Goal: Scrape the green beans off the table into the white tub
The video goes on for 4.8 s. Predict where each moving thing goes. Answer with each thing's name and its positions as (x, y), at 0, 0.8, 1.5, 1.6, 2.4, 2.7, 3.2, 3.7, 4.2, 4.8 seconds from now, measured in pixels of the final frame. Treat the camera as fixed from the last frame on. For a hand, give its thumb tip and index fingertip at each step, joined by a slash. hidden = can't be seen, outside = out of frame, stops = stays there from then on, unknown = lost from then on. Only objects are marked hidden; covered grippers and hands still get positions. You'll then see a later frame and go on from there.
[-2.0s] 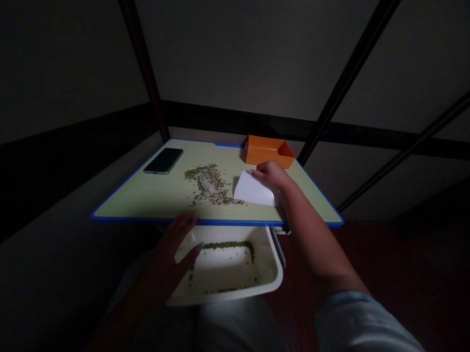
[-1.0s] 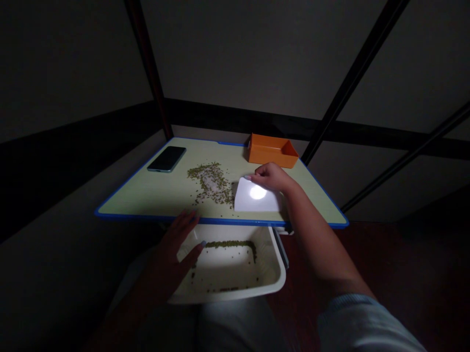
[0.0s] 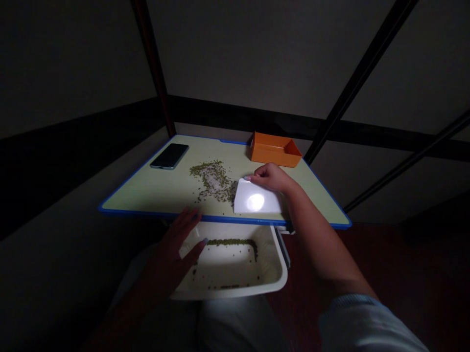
white plastic scraper: (256, 198) (258, 198) (256, 195) (254, 195) (254, 192) (254, 192) (253, 192) (254, 195) (249, 195) (240, 202)
right hand: (246, 179)/(262, 184) (248, 179)/(262, 184) (247, 176)/(263, 183) (245, 176)/(261, 183) (248, 173)/(261, 182) (248, 172)/(262, 181) (248, 173)/(262, 181) (245, 176)/(261, 183) (242, 176)/(256, 184) (232, 183)/(245, 192)

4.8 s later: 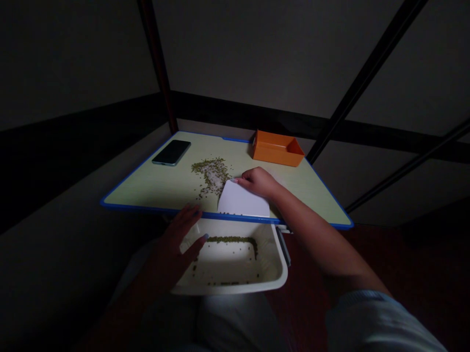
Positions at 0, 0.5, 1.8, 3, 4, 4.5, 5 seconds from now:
white plastic scraper: (242, 199) (250, 189) (264, 188) (262, 188) (261, 189) (262, 186) (262, 183)
left hand: (205, 238)/(202, 214) (204, 238)/(201, 214) (202, 238)/(200, 214) (201, 241)/(199, 214) (171, 160)/(161, 149) (173, 158)/(166, 150) (201, 166)/(198, 159)
right hand: (234, 180)/(246, 189) (245, 168)/(259, 179) (255, 170)/(270, 176) (256, 169)/(271, 176) (254, 170)/(267, 178) (257, 166)/(269, 175) (259, 163)/(271, 173)

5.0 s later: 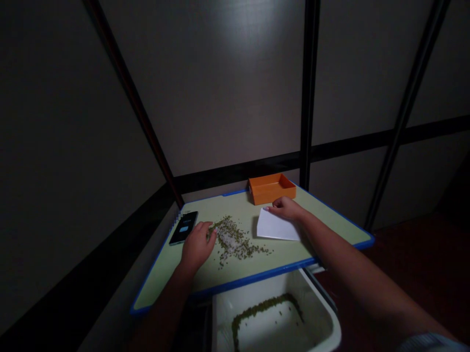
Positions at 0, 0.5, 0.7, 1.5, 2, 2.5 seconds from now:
white plastic scraper: (275, 226) (274, 223) (275, 214) (288, 209) (285, 215) (284, 224)
left hand: (217, 230)/(213, 225) (224, 226)/(219, 221) (224, 225)/(219, 221) (218, 220)/(216, 218) (214, 220)/(213, 215) unknown
right hand: (265, 208)/(279, 213) (266, 204)/(279, 212) (276, 196)/(278, 206) (292, 212)/(294, 206) (297, 205)/(297, 207) (290, 210)/(286, 207)

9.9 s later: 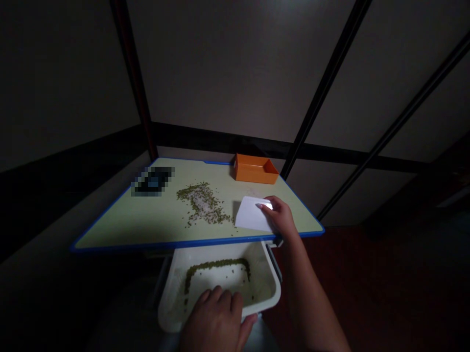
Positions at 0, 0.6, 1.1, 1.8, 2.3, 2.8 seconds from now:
left hand: (246, 313)/(236, 312) (246, 311)/(237, 312) (221, 281)/(221, 260) (195, 254)/(190, 228) (196, 253)/(192, 228) (179, 263)/(182, 252)
right hand: (260, 205)/(263, 204) (257, 206)/(259, 204) (255, 208)/(255, 205) (259, 203)/(260, 202) (255, 206)/(253, 202) (256, 206)/(255, 202)

